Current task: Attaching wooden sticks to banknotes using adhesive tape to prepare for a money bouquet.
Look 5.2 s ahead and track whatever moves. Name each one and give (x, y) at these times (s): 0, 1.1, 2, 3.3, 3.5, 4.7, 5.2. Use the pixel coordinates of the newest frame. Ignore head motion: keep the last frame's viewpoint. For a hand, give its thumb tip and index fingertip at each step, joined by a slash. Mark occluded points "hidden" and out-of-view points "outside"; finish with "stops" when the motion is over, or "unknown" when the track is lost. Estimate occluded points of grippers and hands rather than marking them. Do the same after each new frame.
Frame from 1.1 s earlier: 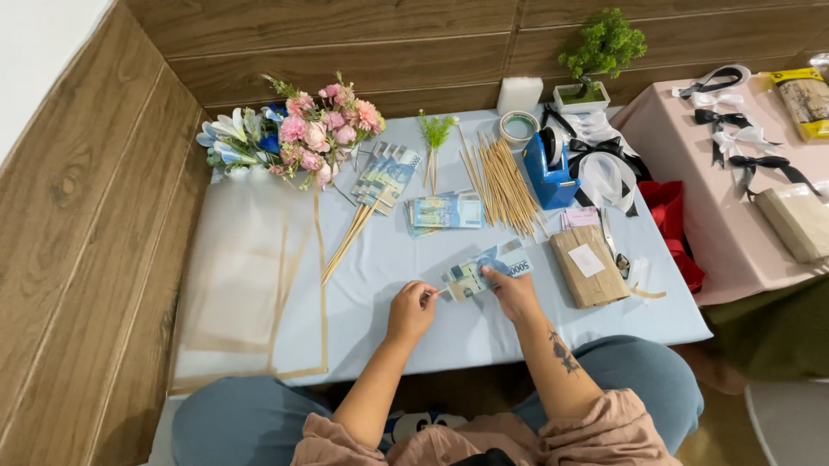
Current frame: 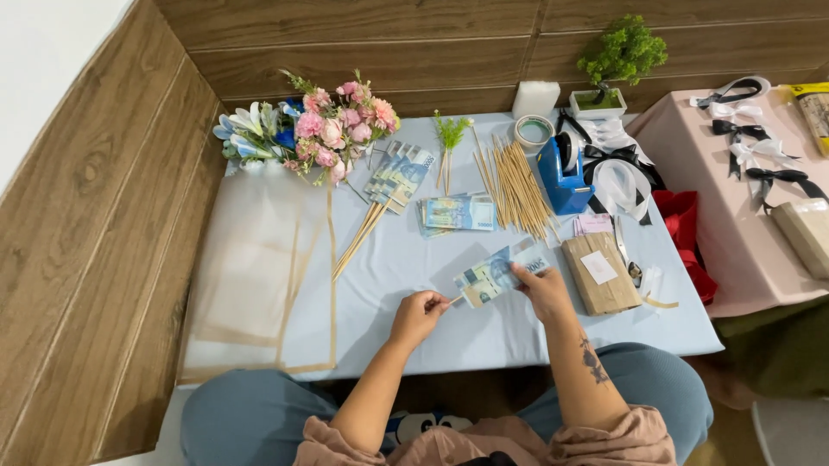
blue banknote taped to a stick: (499, 274) (400, 200) stops
loose blue banknote: (459, 212) (459, 212) (476, 224) (483, 261) (486, 272) stops
left hand: (446, 307)/(446, 306) (393, 266)/(389, 251) stops
right hand: (508, 265)/(514, 270) (515, 267)/(518, 261) (506, 231)/(500, 223) (511, 281)/(504, 266) (524, 276)/(508, 266) (542, 234)/(544, 241) (534, 237)/(536, 234)

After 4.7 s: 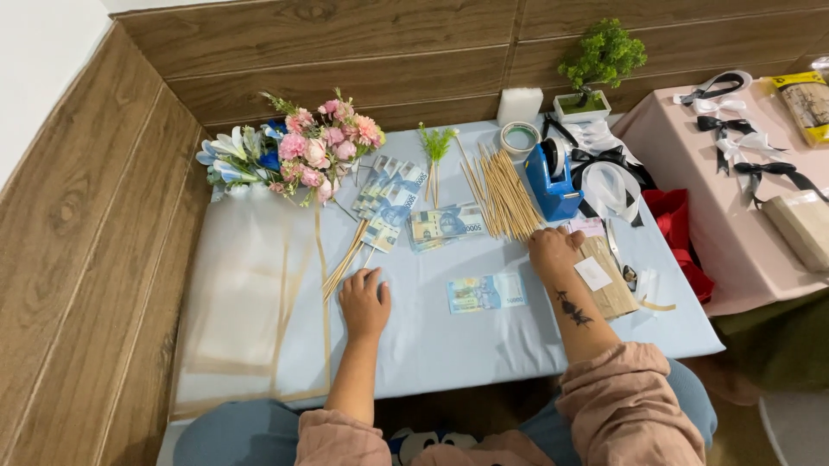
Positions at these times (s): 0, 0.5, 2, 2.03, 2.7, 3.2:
thin wooden stick: hidden (517, 240) (451, 294) (451, 293) (443, 296) (444, 295)
left hand: (385, 286)/(381, 271) (381, 283)/(377, 269) (430, 297)/(437, 297) (430, 298)/(437, 297) (436, 308)/(440, 297) (446, 312)/(442, 293)
right hand: (535, 242)/(537, 249) (526, 246)/(528, 243) (498, 300)/(487, 294) stops

